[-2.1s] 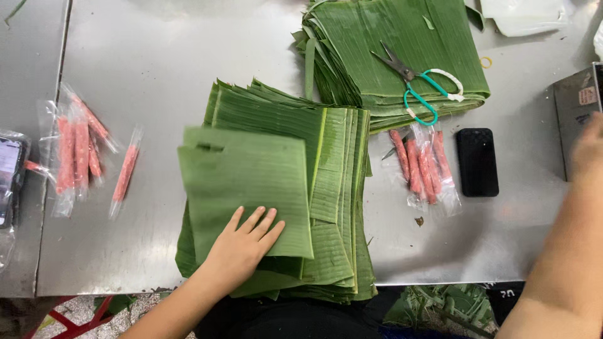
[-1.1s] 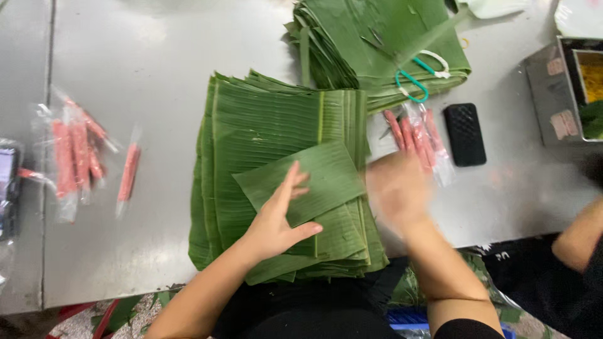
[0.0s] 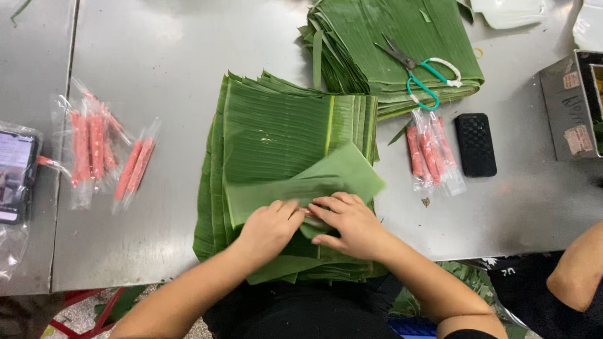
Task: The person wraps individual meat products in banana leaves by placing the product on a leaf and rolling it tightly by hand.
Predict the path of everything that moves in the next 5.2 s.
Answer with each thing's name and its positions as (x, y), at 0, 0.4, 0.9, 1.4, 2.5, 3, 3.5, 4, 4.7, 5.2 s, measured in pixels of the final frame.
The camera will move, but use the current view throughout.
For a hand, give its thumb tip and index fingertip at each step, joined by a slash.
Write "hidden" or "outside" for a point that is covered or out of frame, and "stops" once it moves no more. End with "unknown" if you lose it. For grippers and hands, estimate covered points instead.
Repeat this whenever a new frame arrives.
light green banana leaf piece: (306, 191) (301, 189) (301, 193) (301, 181) (309, 165) (332, 179) (408, 140) hidden hidden hidden
large dark green banana leaf: (278, 146) (278, 146) (278, 146) (278, 146) (278, 146) (278, 146) (278, 146) (320, 157) (405, 151) (335, 139)
left hand: (292, 225)/(298, 215) (295, 212)/(298, 199) (275, 208)/(278, 198) (270, 191)/(268, 186) (276, 179)/(269, 149) (314, 193)/(302, 157) (322, 237)/(323, 175) (280, 227)/(304, 211) (292, 184)/(306, 172) (297, 162)/(296, 138)
right hand: (320, 228)/(317, 206) (319, 215)/(313, 199) (331, 203)/(322, 187) (340, 187)/(328, 168) (348, 169)/(346, 144) (369, 180)/(367, 150) (443, 141)/(445, 126) (588, 103)/outside (381, 192)/(375, 176) (356, 143)/(350, 133)

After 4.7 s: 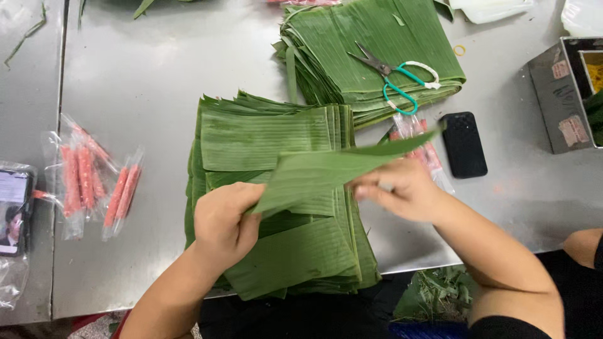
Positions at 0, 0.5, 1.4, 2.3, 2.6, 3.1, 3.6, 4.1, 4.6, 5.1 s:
large dark green banana leaf: (334, 171) (299, 149) (289, 177) (131, 197) (239, 198) (256, 204) (264, 215) (281, 201) (286, 196) (286, 197)
pink meat stick in plastic: hidden hidden (398, 160) (398, 160) (398, 160) (405, 153) (297, 214) hidden hidden hidden
left hand: (258, 203)/(267, 190) (268, 178)/(261, 155) (292, 188)/(309, 170) (151, 186)/(143, 174) (266, 250)/(266, 201) (256, 228)/(269, 216) (282, 239)/(287, 228) (279, 216)/(276, 190) (268, 223)/(261, 217) (262, 212)/(260, 206)
right hand: (358, 200)/(351, 184) (333, 151)/(327, 141) (336, 229)/(325, 207) (440, 188)/(431, 175) (488, 192)/(476, 174) (408, 167)/(423, 167) (333, 227)/(325, 209) (308, 226)/(300, 211) (315, 215)/(313, 202) (319, 196)/(316, 180)

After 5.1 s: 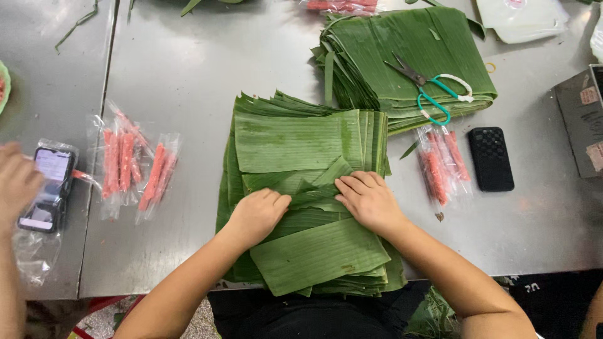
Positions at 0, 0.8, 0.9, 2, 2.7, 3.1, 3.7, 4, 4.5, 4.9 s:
large dark green banana leaf: (311, 195) (312, 188) (310, 187) (352, 188) (536, 172) outside hidden hidden hidden hidden
green banana leaf strip: (318, 255) (318, 255) (318, 255) (318, 255) (318, 255) (318, 255) (310, 268) outside hidden hidden
pale rectangular banana leaf strip: (296, 141) (296, 141) (296, 141) (296, 141) (296, 141) (296, 141) (307, 172) (305, 172) (344, 176) (344, 176)
tapered banana leaf piece: hidden hidden hidden (337, 186) (337, 186) (336, 177) (337, 177) (337, 178) (338, 178) (268, 154)
left hand: (285, 208)/(283, 203) (280, 194)/(277, 193) (279, 191)/(276, 191) (320, 202)/(323, 180) (303, 224)/(313, 201) (300, 218)/(309, 206) (302, 216)/(304, 179) (311, 215)/(301, 179) (299, 180)/(303, 172) (244, 169)/(253, 148)
right hand: (340, 197)/(338, 181) (345, 189)/(338, 170) (346, 187)/(338, 167) (369, 189)/(361, 170) unknown

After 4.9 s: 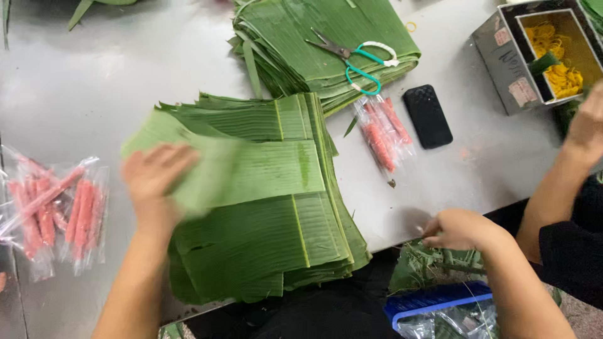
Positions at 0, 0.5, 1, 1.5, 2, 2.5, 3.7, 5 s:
pale rectangular banana leaf strip: (269, 169) (294, 168) (308, 174) (295, 184) (289, 188) (285, 186) (273, 179) (313, 177)
tapered banana leaf piece: (184, 162) (227, 172) (261, 208) (281, 202) (275, 207) (273, 206) hidden hidden
left hand: (189, 175)/(192, 151) (219, 196)/(226, 186) (262, 232)/(265, 221) (270, 215)/(260, 205) (250, 225)/(243, 219) (250, 223)/(244, 219) (240, 193)/(239, 190) (293, 186)/(298, 168)
right hand: (416, 236)/(417, 229) (417, 138)/(432, 122) (383, 152)/(389, 144) (298, 214)/(294, 203) (297, 210)/(293, 202) (304, 203)/(296, 196) (314, 176)/(302, 158) (350, 172)/(343, 152)

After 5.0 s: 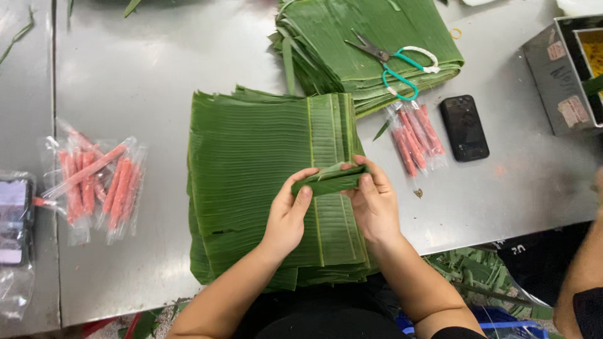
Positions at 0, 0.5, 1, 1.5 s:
pale rectangular banana leaf strip: (328, 180) (512, 95) hidden hidden
left hand: (308, 188)/(314, 171) (286, 225)/(285, 190) (236, 225)/(256, 198) (252, 217)/(264, 203)
right hand: (366, 177)/(360, 157) (513, 111)/(528, 96) unknown

